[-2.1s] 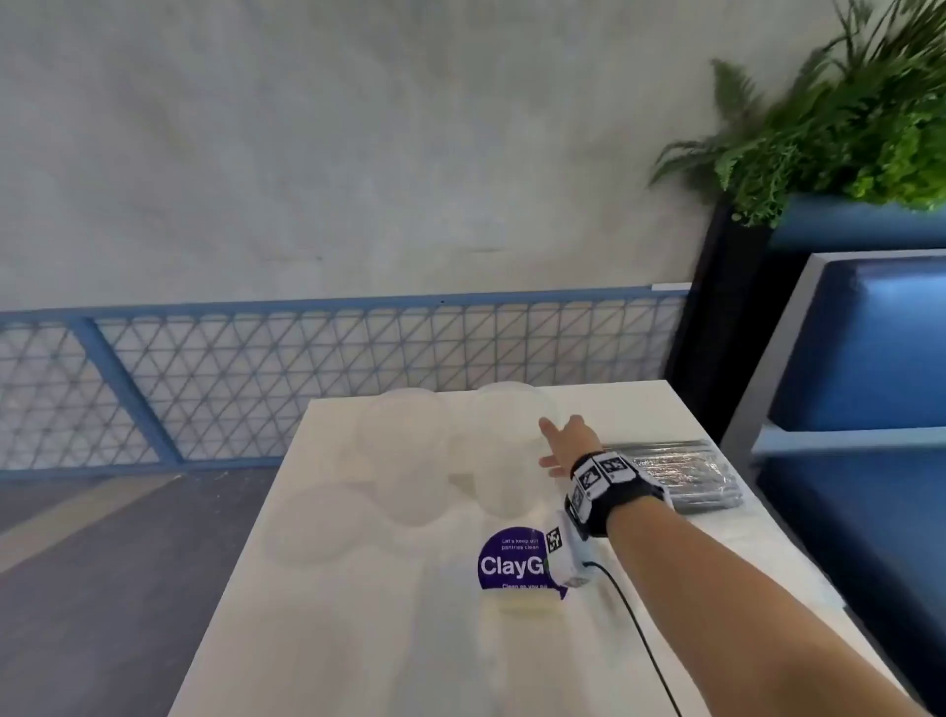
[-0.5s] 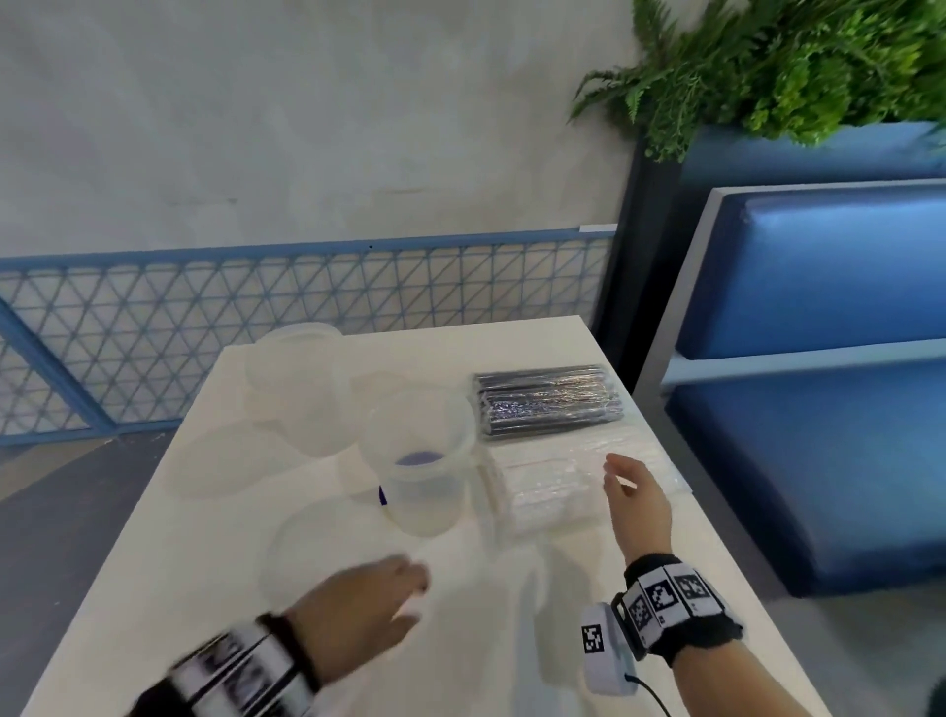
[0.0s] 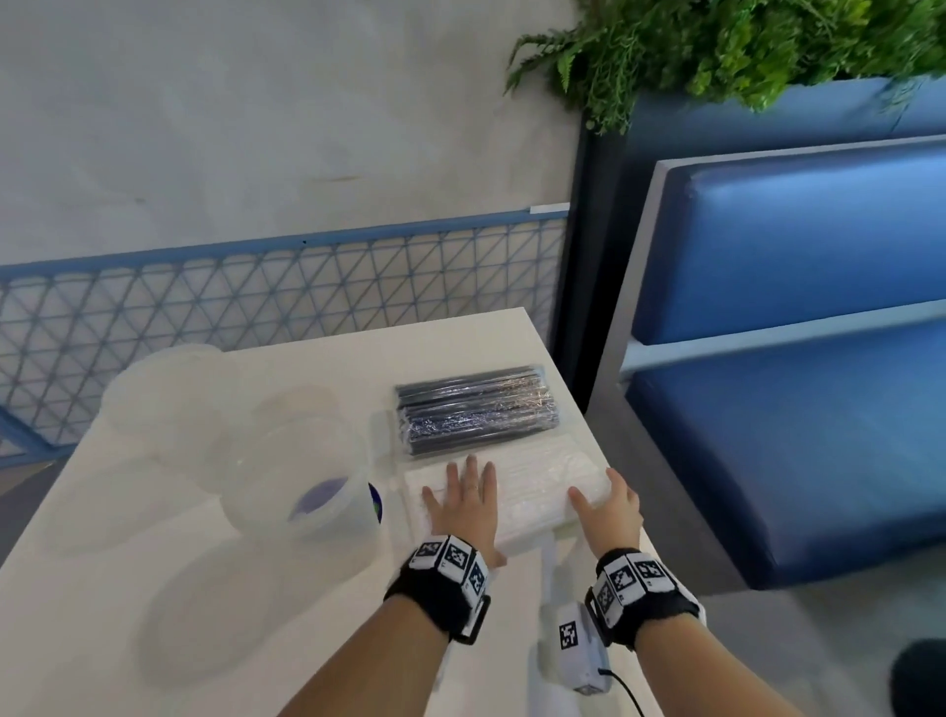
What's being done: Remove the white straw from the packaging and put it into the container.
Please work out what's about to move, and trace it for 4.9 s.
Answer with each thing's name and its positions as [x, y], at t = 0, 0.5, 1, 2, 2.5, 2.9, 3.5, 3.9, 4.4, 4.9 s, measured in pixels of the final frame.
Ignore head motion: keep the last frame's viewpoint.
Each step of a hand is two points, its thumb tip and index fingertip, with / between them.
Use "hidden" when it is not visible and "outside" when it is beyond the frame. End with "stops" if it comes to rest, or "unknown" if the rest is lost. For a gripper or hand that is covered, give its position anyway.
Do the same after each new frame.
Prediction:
clear plastic bag of white straws: [510, 491] [520, 479] [457, 548] outside outside outside outside outside [9, 658] outside
left hand: [502, 559]/[484, 462] [485, 517]/[485, 458] [472, 585]/[452, 518] [168, 625]/[137, 586] [127, 652]/[123, 592] [137, 652]/[109, 595] [139, 650]/[118, 584] [140, 633]/[111, 578] [151, 648]/[131, 555] [153, 645]/[145, 584]
right hand: [570, 489]/[608, 471] [588, 453]/[604, 442] [515, 454]/[526, 447] [163, 540]/[153, 554] outside/[21, 561] [26, 540]/[2, 420] [71, 504]/[97, 440] [84, 518]/[62, 510] [148, 562]/[145, 516] [73, 614]/[98, 542]

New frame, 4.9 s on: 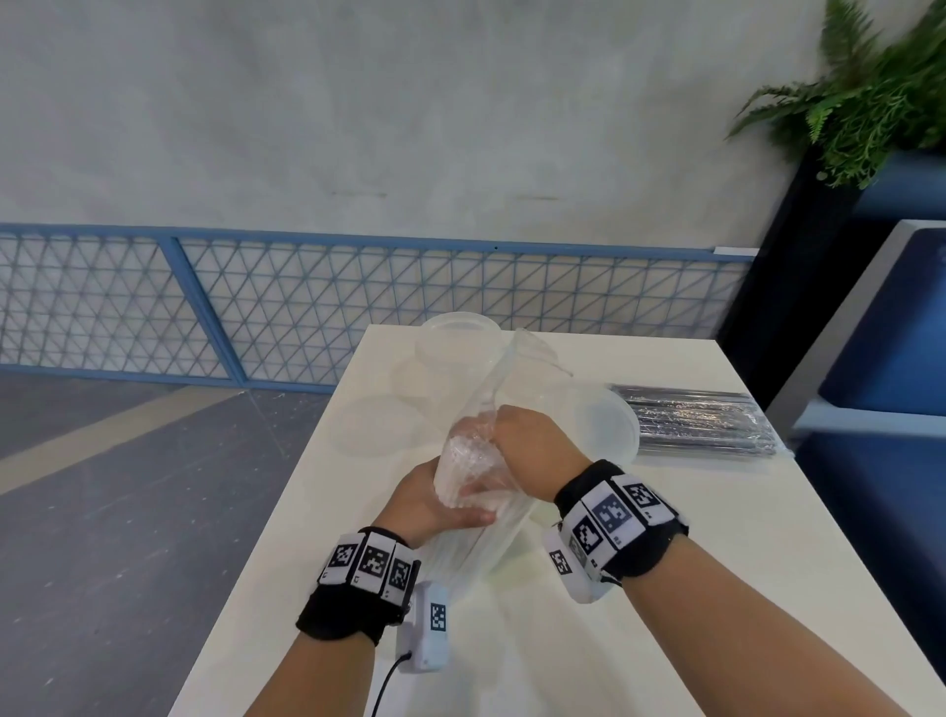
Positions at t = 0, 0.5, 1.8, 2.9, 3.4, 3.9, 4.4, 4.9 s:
clear plastic bag of white straws: [479, 480] [480, 487] [468, 492] [476, 489] [471, 490] [471, 485] [452, 478] [460, 454]
bunch of white wrapped straws: hidden [492, 435] [492, 414] [527, 369] [536, 354] [554, 341] [615, 333] [685, 335]
left hand: [495, 522]/[484, 478] [486, 506]/[475, 477] [488, 470]/[476, 443] [483, 468]/[480, 453] [476, 465]/[469, 446] [476, 467]/[474, 454] [441, 448]/[439, 431] [456, 420]/[446, 415]
right hand: [458, 480]/[459, 437] [474, 413]/[470, 379] [463, 391]/[473, 377] [467, 401]/[484, 382] [465, 398]/[484, 382] [483, 376]/[494, 373] [532, 336]/[532, 335] [590, 333]/[593, 332]

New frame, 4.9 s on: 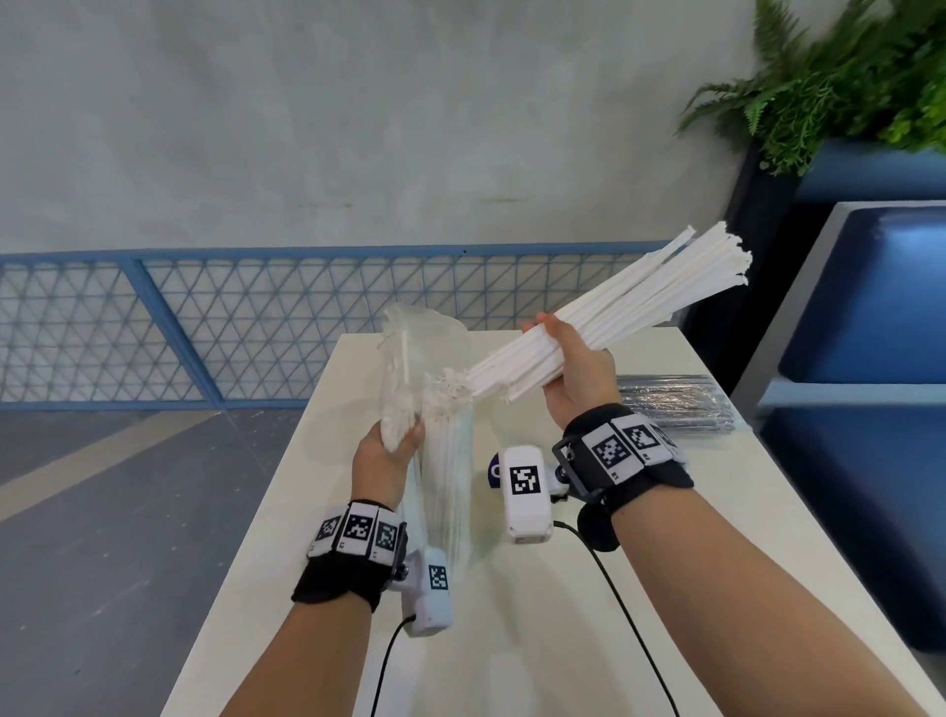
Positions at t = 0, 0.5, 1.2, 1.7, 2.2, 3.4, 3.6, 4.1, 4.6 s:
clear plastic bag of white straws: [430, 451] [445, 446] [447, 446] [427, 455] [421, 461] [429, 466] stops
bunch of white wrapped straws: [609, 315] [644, 286] [553, 411] stops
left hand: [424, 418]/[415, 414] [434, 415]/[430, 410] [435, 425]/[431, 415] [447, 469]/[416, 423] [444, 455]/[411, 416] [452, 471]/[416, 427] [452, 472]/[419, 427] [454, 495]/[409, 414] [460, 499]/[427, 420]
right hand: [543, 324]/[544, 322] [567, 325]/[581, 321] [527, 344]/[543, 324] [464, 393]/[461, 378] [428, 438]/[430, 408] [445, 424]/[452, 383] [444, 441]/[464, 384] [428, 462]/[436, 433] [421, 455]/[436, 438]

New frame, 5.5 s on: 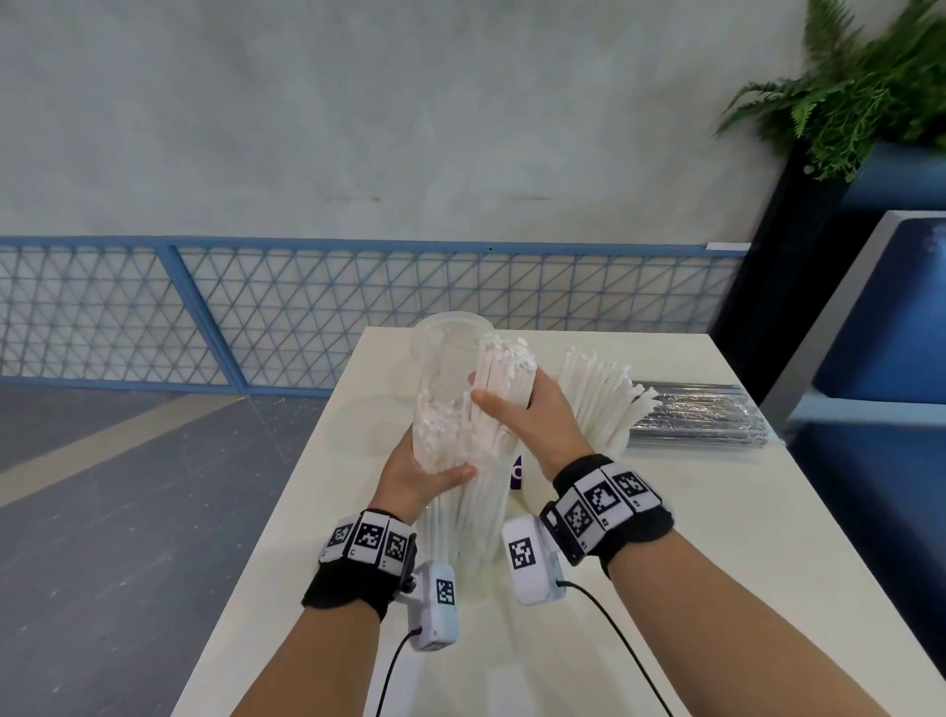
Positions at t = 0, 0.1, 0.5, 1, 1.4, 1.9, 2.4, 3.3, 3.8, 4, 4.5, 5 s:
clear plastic bag of white straws: [457, 467] [459, 467] [456, 466] [462, 461] [459, 465] [461, 462] [462, 453] [477, 441] stops
bunch of white wrapped straws: [494, 432] [493, 432] [516, 389] [519, 378] [509, 371] [570, 338] [621, 339] [590, 405] [579, 412] [579, 409] [584, 418] [573, 410]
left hand: [484, 472]/[453, 418] [481, 474]/[454, 418] [476, 475]/[450, 426] [480, 470]/[452, 420] [480, 471]/[452, 419] [475, 470]/[448, 423] [475, 459]/[452, 421] [484, 444]/[462, 411] [484, 446]/[462, 412] [483, 448]/[461, 410] stops
right hand: [471, 394]/[483, 368] [463, 423]/[481, 386] [491, 348]/[495, 364] [470, 418]/[482, 394] [471, 398]/[478, 382] [517, 348]/[528, 343] [573, 334]/[576, 337] [582, 357]/[600, 338] [571, 401]/[575, 384] [578, 386]/[572, 376] [550, 388]/[583, 340] [568, 365]/[570, 369]

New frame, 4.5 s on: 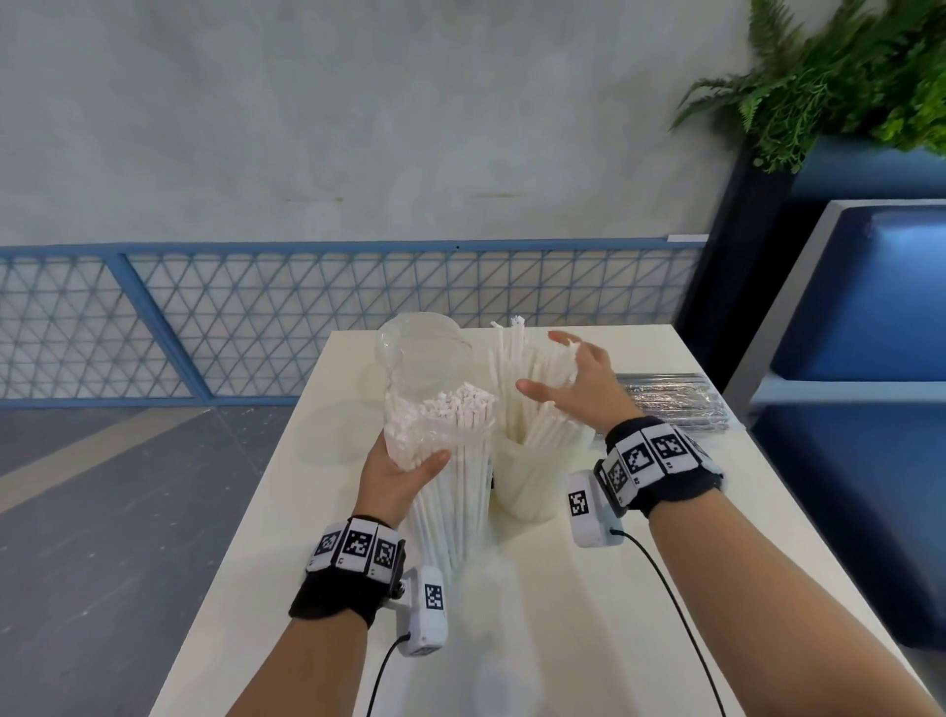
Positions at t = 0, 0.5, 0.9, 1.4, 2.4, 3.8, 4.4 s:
clear plastic bag of white straws: [442, 445] [443, 445] [434, 448] [427, 471] [431, 475] [429, 465] [430, 456]
bunch of white wrapped straws: hidden hidden hidden hidden [482, 427] [570, 361] [592, 334]
left hand: [447, 454]/[425, 418] [448, 456]/[426, 419] [438, 453]/[416, 420] [436, 476]/[415, 438] [445, 475]/[422, 441] [445, 472]/[422, 436] [441, 458]/[416, 427]
right hand: [515, 386]/[547, 336] [532, 363]/[535, 366] [476, 365]/[471, 345] [433, 454]/[442, 405] [473, 358]/[483, 353] [579, 313]/[584, 316] [574, 295]/[596, 288]

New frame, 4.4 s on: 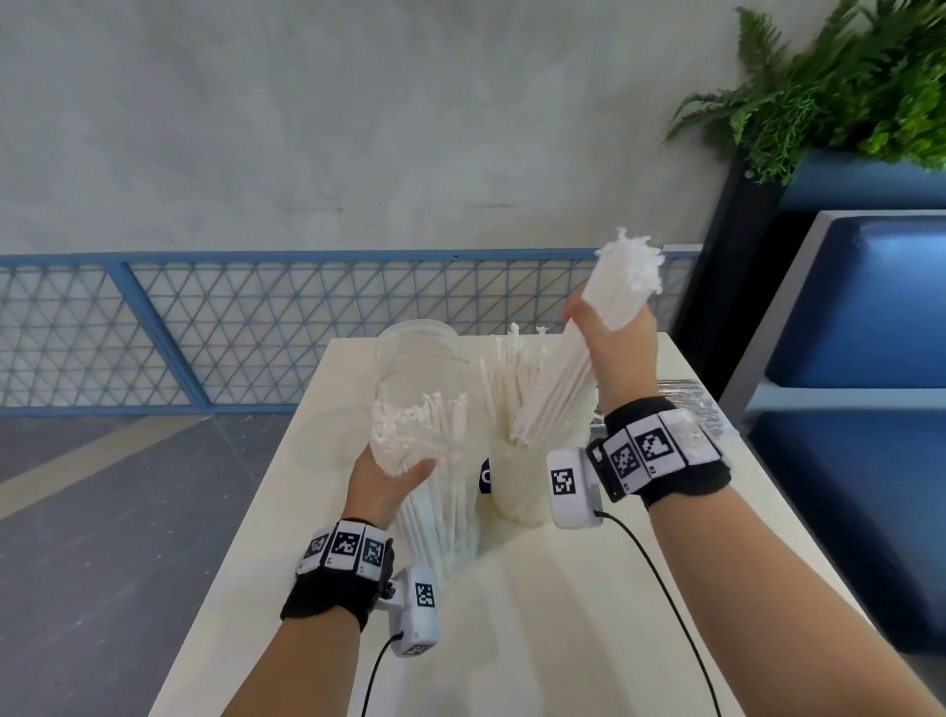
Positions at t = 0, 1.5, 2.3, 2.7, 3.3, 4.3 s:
clear plastic bag of white straws: [427, 460] [430, 463] [436, 489] [435, 490] [435, 486] [422, 469]
bunch of white wrapped straws: [585, 340] [539, 394] hidden hidden hidden hidden
bunch of white wrapped straws: hidden hidden hidden [472, 465] [491, 432] [593, 363]
left hand: [438, 461]/[414, 432] [439, 467]/[418, 437] [452, 501]/[437, 445] [449, 501]/[447, 474] [436, 486]/[431, 471] [428, 461]/[419, 446]
right hand: [567, 302]/[589, 295] [517, 363]/[533, 336] [423, 475]/[429, 446] [456, 423]/[465, 423] [496, 368]/[500, 363] [652, 283]/[646, 296]

